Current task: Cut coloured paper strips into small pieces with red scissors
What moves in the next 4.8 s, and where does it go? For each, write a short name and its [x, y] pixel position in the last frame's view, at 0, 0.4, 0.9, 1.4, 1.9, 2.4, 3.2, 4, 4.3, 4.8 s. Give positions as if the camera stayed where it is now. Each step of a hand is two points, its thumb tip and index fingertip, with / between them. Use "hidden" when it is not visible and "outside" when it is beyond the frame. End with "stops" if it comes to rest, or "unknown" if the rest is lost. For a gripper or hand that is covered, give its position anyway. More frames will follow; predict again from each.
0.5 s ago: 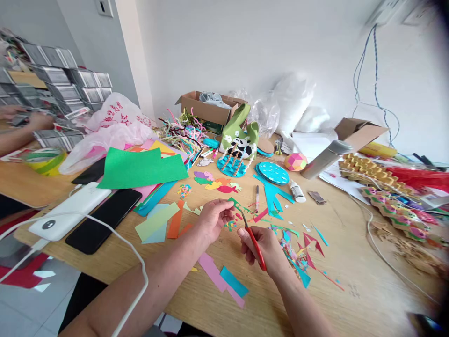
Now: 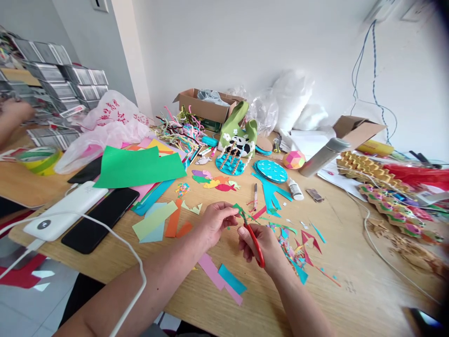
left hand: [240, 210]/[236, 210] [241, 214]/[239, 215] [241, 211]/[239, 215] [243, 215]/[243, 219] [243, 212]/[240, 217] [243, 216]/[240, 215] [243, 218]/[241, 218] stops

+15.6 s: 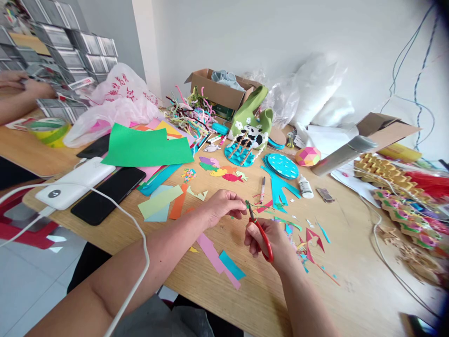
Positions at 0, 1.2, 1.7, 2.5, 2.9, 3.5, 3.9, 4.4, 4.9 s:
red-handled scissors: [262, 231] [261, 231] [261, 231] [262, 231] [262, 231] [287, 223] [274, 226] [272, 225] [278, 225]
left hand: [248, 208]/[246, 208] [250, 209]/[248, 210] [249, 208]/[248, 209] [249, 209]/[248, 210] [249, 210]/[246, 209] [246, 205]/[243, 206] [248, 209]/[245, 210] [235, 200]/[239, 198] [249, 205]/[248, 199]
right hand: [241, 224]/[250, 237] [240, 226]/[250, 238] [241, 225]/[251, 239] [241, 226]/[251, 239] [241, 226]/[252, 239] [263, 210]/[269, 218] [253, 213]/[259, 215] [256, 214]/[259, 216] [264, 210]/[267, 209]

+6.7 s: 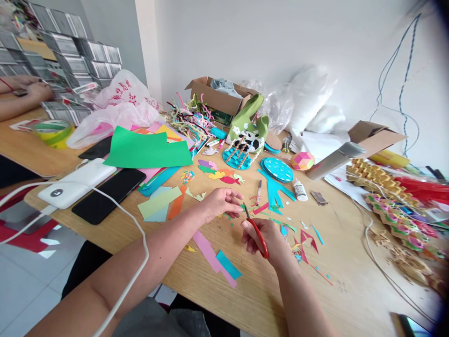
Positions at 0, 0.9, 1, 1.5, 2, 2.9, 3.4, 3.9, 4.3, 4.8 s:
left hand: [245, 211]/[244, 201] [245, 211]/[243, 212] stops

